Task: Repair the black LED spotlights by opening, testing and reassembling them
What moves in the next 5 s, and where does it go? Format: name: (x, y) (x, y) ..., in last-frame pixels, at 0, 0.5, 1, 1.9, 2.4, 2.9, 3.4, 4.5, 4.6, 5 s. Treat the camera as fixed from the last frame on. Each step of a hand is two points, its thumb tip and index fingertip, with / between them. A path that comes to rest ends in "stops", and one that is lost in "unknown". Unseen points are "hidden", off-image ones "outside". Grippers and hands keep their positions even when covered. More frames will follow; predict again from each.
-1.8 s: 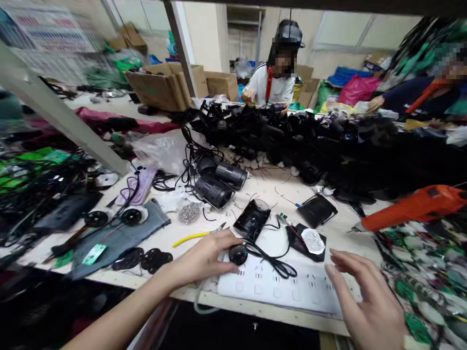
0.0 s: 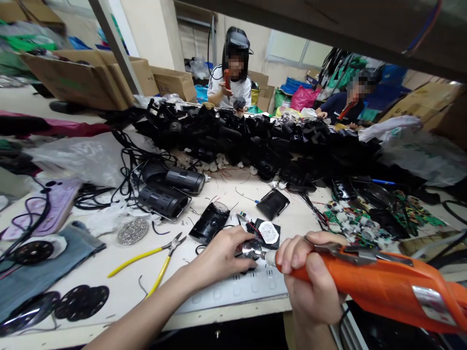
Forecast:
orange electric screwdriver: (379, 282) (380, 289) (371, 289) (362, 286) (357, 282) (355, 278) (355, 208) (345, 208) (341, 206) (328, 203)
black round pattern disc: (252, 250) (245, 239) (249, 234) (246, 233) (247, 230) (254, 236) (267, 229) stops
left hand: (252, 264)/(258, 241) (252, 251)/(250, 230) (255, 238)/(249, 231) (250, 234)/(248, 231) (256, 234)/(248, 229) (264, 240)/(254, 229) (275, 240)/(272, 221) (272, 241)/(274, 228) stops
right hand: (312, 256)/(319, 242) (319, 261)/(325, 244) (316, 268)/(322, 249) (309, 269)/(312, 248) (306, 265)/(310, 246) (291, 259)/(299, 238) (388, 220)/(336, 190) (295, 198)/(299, 193) (294, 198)/(298, 194) (286, 196)/(292, 193)

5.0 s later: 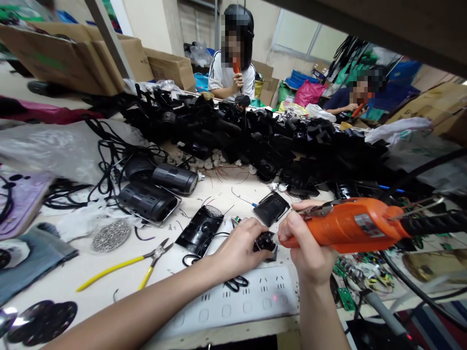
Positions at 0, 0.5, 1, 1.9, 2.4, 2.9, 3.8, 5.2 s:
orange electric screwdriver: (344, 226) (331, 220) (335, 223) (335, 212) stops
black round pattern disc: (266, 242) (267, 242) (267, 243) (269, 243) (275, 234) (287, 231) hidden hidden
motor and LED module with circuit board: (268, 249) (269, 249) (269, 249) (268, 247) (270, 237) (281, 235) (188, 235) (191, 248)
open black spotlight housing: (200, 229) (200, 229) (200, 229) (200, 229) (198, 228) (180, 223) (170, 263) (174, 271)
black power cord with plug: (234, 282) (234, 282) (234, 282) (234, 282) (234, 282) (218, 276) (216, 298) (216, 304)
left hand: (271, 255)/(272, 243) (271, 259)/(280, 233) (273, 259)/(280, 232) (191, 225)/(185, 213) (189, 222)/(192, 224) (175, 219)/(182, 207) (173, 225)/(200, 227) (167, 229)/(201, 231)
right hand: (291, 212)/(297, 207) (277, 213)/(287, 207) (279, 212)/(288, 210) (287, 260)/(289, 264) (272, 250)/(269, 252) (295, 247)/(297, 249) (202, 236)/(215, 239) (211, 242)/(215, 250)

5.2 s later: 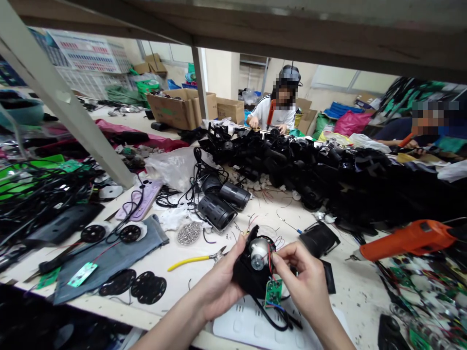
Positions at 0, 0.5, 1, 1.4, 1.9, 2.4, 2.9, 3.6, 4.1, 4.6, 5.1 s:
motor and LED module with circuit board: (259, 255) (258, 256) (260, 257) (257, 257) (256, 249) (247, 218) (250, 247) (249, 251) (246, 246) (246, 250) (243, 248)
open black spotlight housing: (252, 269) (253, 270) (258, 267) (252, 265) (254, 253) (248, 216) (249, 247) (249, 247) (246, 242) (245, 249) (242, 245)
black power cord with plug: (277, 316) (277, 314) (281, 314) (276, 315) (273, 308) (269, 267) (260, 289) (259, 290) (257, 291) (255, 293) (253, 294)
left hand: (245, 234)/(265, 242) (247, 234)/(267, 249) (255, 246)/(269, 244) (255, 230)/(264, 243) (256, 231)/(255, 230) (250, 203)/(245, 202) (252, 232)/(246, 219) (242, 231)/(245, 219) (249, 268)/(235, 217) (249, 282)/(233, 224) (248, 271)/(233, 224)
right hand: (274, 254)/(276, 263) (273, 257)/(274, 265) (287, 252)/(276, 250) (276, 258)/(270, 255) (278, 251)/(266, 253) (265, 263)/(277, 247) (261, 267)/(252, 267) (258, 264)/(251, 270) (263, 270)/(249, 261) (252, 266)/(244, 269) (262, 269)/(247, 251)

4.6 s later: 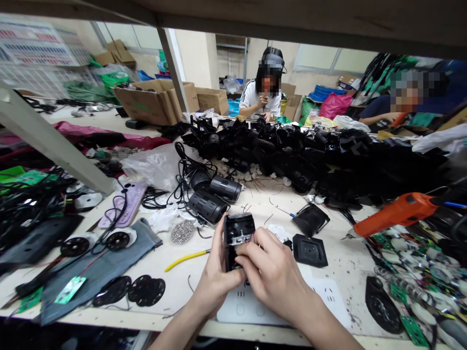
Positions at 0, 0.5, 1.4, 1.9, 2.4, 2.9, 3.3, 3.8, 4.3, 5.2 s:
motor and LED module with circuit board: (240, 240) (236, 238) (222, 227) (224, 230) (224, 228) (229, 230) (228, 229) (235, 233) (240, 230) (241, 232)
open black spotlight housing: (239, 239) (236, 236) (222, 223) (224, 226) (224, 225) (228, 227) (228, 226) (235, 230) (239, 228) (241, 231)
black power cord with plug: (254, 277) (252, 278) (260, 269) (261, 269) (254, 278) (299, 279) (303, 284) (260, 278) (267, 276) (261, 281)
left hand: (246, 269)/(225, 217) (243, 259)/(225, 217) (232, 236)/(203, 204) (235, 238)/(205, 205) (235, 234)/(203, 204) (239, 238)/(210, 207) (237, 239)/(209, 208) (246, 245)/(218, 210) (251, 241)/(218, 206) (246, 247)/(232, 214)
right hand: (247, 254)/(240, 258) (257, 255)/(240, 241) (264, 245)/(251, 246) (264, 247)/(244, 242) (250, 248)/(241, 238) (259, 253)/(242, 240) (262, 248)/(251, 249) (265, 248)/(252, 238) (259, 248)/(254, 246) (261, 258)/(255, 255)

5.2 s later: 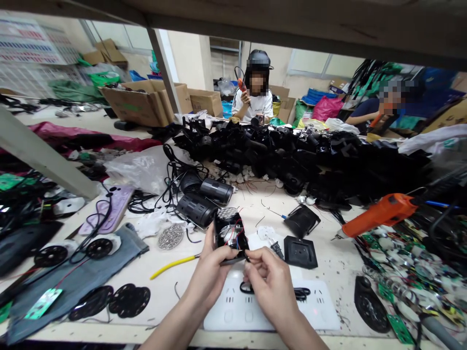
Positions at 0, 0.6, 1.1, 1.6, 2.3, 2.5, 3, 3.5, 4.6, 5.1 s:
motor and LED module with circuit board: (231, 235) (229, 241) (244, 237) (259, 284) (296, 338) outside outside outside outside outside
open black spotlight housing: (231, 234) (230, 240) (244, 236) (259, 281) outside outside outside outside outside outside
black power cord with plug: (250, 286) (269, 292) (267, 298) (305, 346) outside outside outside outside outside outside
left hand: (234, 251)/(222, 218) (245, 257)/(230, 232) (257, 260)/(247, 237) (279, 324)/(263, 278) outside outside (319, 345)/outside (315, 348)/outside outside outside
right hand: (250, 262)/(244, 259) (293, 236)/(289, 238) (297, 258)/(278, 248) (335, 284)/(315, 271) (346, 304)/(324, 295) (345, 303)/(322, 293) (339, 299)/(318, 292) (336, 299)/(316, 291) (333, 301)/(321, 291) (340, 306)/(324, 295)

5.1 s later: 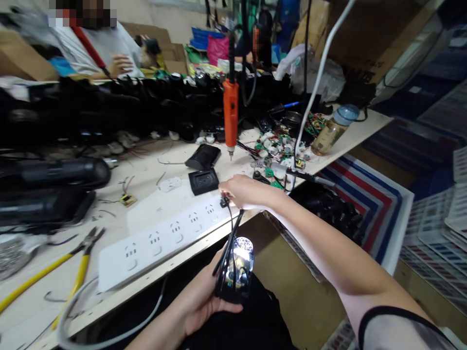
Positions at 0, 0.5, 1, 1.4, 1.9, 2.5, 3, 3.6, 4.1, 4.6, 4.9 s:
motor and LED module with circuit board: (239, 267) (230, 270) (221, 269) (188, 247) (132, 212) (122, 203) (113, 200) (121, 201) (121, 206) stops
open black spotlight housing: (236, 272) (228, 276) (220, 277) (188, 249) (132, 212) (122, 203) (111, 199) (120, 202) (120, 206) stops
black power cord with plug: (231, 243) (231, 240) (216, 267) (213, 258) (169, 238) (147, 226) (148, 225) (178, 227) (182, 226) stops
left hand: (234, 249)/(242, 255) (218, 244)/(240, 256) (209, 248)/(227, 247) (165, 232)/(194, 223) (100, 209)/(140, 204) (85, 198)/(128, 192) (115, 215)/(118, 189) (132, 221)/(131, 193) (131, 225)/(130, 196) stops
right hand: (234, 199)/(223, 199) (231, 201)/(222, 198) (200, 251)/(215, 250) (194, 220)/(222, 227) (174, 222)/(186, 233) (132, 227)/(134, 230) (151, 223)/(129, 224) (162, 185)/(158, 187) (197, 171)/(198, 152) (201, 170)/(200, 152) (202, 168)/(201, 149)

